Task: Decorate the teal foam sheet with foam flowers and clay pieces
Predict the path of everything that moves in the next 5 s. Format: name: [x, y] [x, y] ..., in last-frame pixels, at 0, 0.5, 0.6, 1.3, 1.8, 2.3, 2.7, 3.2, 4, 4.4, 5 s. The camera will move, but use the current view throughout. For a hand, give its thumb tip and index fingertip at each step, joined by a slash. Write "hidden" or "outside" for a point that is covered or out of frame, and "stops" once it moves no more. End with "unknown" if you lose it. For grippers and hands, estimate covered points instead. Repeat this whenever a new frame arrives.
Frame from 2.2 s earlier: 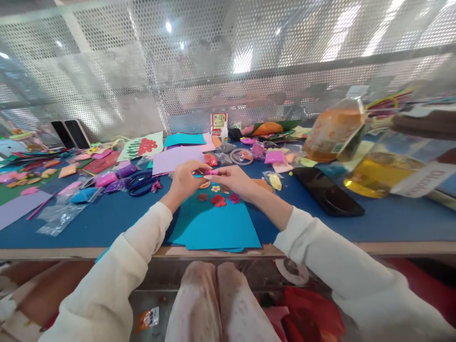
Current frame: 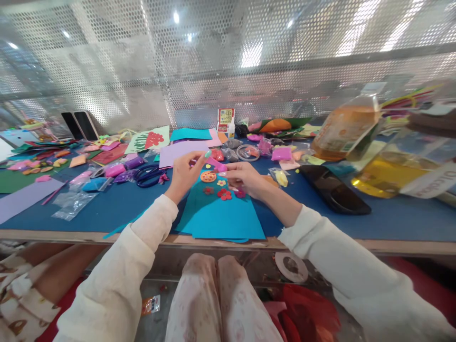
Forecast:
left hand: [208, 156]/[210, 156] [220, 168]/[219, 172] [213, 161]/[212, 166] [215, 163]/[213, 168] [223, 171]/[224, 164] [220, 168]/[223, 162] [220, 169]/[218, 172] [214, 161]/[214, 166] [213, 160]/[215, 164] [219, 170]/[219, 169] [214, 166]/[214, 158]
right hand: [219, 175]/[221, 179] [214, 177]/[217, 185] [216, 175]/[218, 182] [216, 172]/[217, 180] [219, 160]/[230, 175] [221, 165]/[231, 175] [215, 179]/[222, 185] [221, 171]/[219, 174] [220, 164]/[224, 176] [219, 165]/[234, 178] [220, 168]/[222, 173]

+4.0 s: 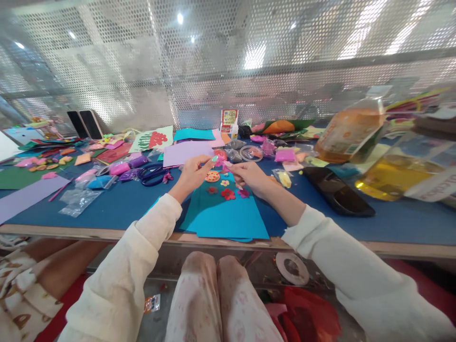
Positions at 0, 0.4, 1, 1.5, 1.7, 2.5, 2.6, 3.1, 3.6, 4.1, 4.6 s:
left hand: [218, 160]/[220, 164] [225, 169]/[224, 169] [218, 166]/[219, 158] [227, 176]/[225, 169] [229, 177]/[227, 173] [227, 171]/[230, 168] [226, 170]/[227, 169] [214, 157]/[210, 163] [227, 168]/[227, 167] stops
right hand: [225, 164]/[229, 176] [224, 165]/[239, 178] [225, 167]/[227, 173] [221, 175]/[222, 181] [223, 172]/[228, 181] [230, 175]/[239, 179] [225, 170]/[238, 181] [226, 177]/[230, 178] [221, 178]/[219, 181] [226, 163]/[237, 178] [221, 179]/[222, 186]

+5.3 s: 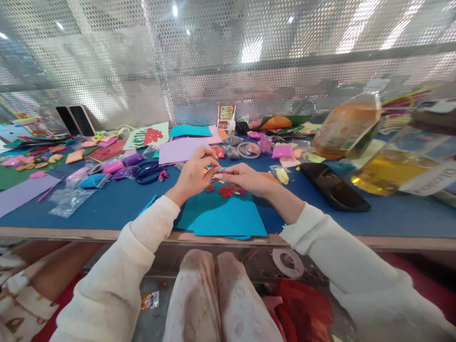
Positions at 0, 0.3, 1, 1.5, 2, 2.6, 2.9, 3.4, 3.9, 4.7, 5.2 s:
left hand: [220, 167]/[219, 169] [220, 167]/[216, 168] [221, 166]/[220, 161] [222, 171]/[219, 172] [212, 160]/[210, 156] [224, 166]/[226, 164] [226, 170]/[231, 166] [224, 170]/[226, 164] [216, 159]/[214, 166] [218, 163]/[217, 163] [222, 165]/[224, 155]
right hand: [216, 176]/[218, 186] [217, 177]/[223, 185] [220, 175]/[215, 179] [217, 179]/[220, 186] [220, 171]/[224, 178] [219, 175]/[223, 181] [220, 176]/[223, 182] [221, 171]/[219, 176] [220, 171]/[222, 177] [219, 174]/[224, 181] [229, 174]/[225, 172]

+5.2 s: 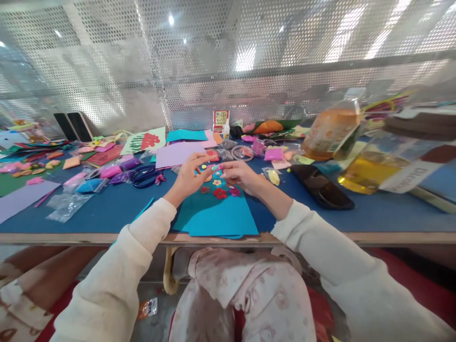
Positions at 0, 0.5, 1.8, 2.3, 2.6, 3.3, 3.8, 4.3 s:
left hand: [216, 168]/[217, 158] [214, 168]/[216, 169] [210, 166]/[209, 171] [218, 174]/[216, 161] [216, 170]/[216, 172] [218, 173]/[217, 158] [212, 168]/[212, 166] [221, 176]/[212, 179]
right hand: [223, 177]/[219, 174] [211, 179]/[215, 184] [213, 174]/[214, 181] [216, 163]/[226, 173] [213, 177]/[213, 181] [219, 159]/[228, 172] [215, 161]/[224, 177] [216, 168]/[224, 177]

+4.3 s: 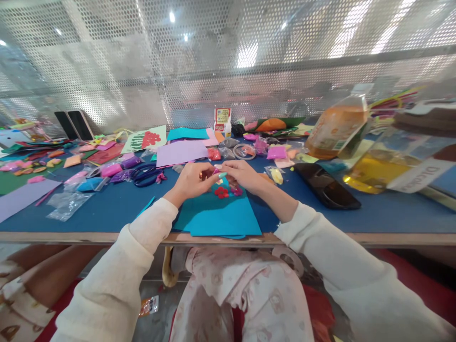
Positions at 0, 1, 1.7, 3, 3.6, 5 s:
pink clay lump: [217, 171] [229, 163] [233, 157] [231, 159] stops
left hand: [223, 175]/[214, 179] [208, 160]/[208, 166] [202, 161]/[201, 161] [197, 164]/[201, 161] [203, 169]/[200, 167] [203, 168]/[201, 167]
right hand: [217, 167]/[225, 176] [228, 158]/[230, 166] [233, 155]/[230, 161] [231, 159]/[230, 166] stops

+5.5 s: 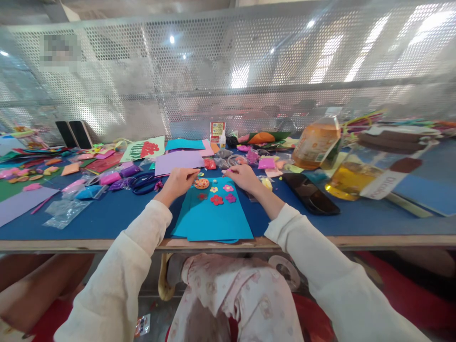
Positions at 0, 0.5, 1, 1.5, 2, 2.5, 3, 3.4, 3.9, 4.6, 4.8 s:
pink clay lump: [224, 172] [224, 172] [224, 172] [224, 172] [222, 175] [223, 176] [222, 178] [222, 176] [217, 180] [219, 173] [216, 177]
small pink clay ball: [197, 173] [197, 173] [196, 173] [198, 173] [202, 198] [206, 201] [205, 202] stops
thin teal strip: hidden hidden hidden hidden [130, 232] [130, 232] [130, 232] [130, 232] [181, 210] [163, 212] [171, 212]
left hand: [198, 175]/[201, 173] [197, 175]/[201, 173] [198, 174]/[199, 180] [199, 175]/[202, 174] [199, 204]/[204, 197] [205, 206]/[207, 206] [206, 213]/[209, 208] [203, 208]/[208, 200] [219, 184]/[217, 183] [202, 174]/[206, 167] [214, 182]/[217, 176]
right hand: [224, 171]/[225, 179] [224, 171]/[225, 178] [224, 172]/[224, 178] [224, 172]/[224, 178] [221, 173]/[222, 180] [222, 174]/[224, 182] [222, 175]/[223, 182] [221, 174]/[223, 182] [217, 182]/[228, 187] [219, 171]/[219, 179] [215, 178]/[219, 184]

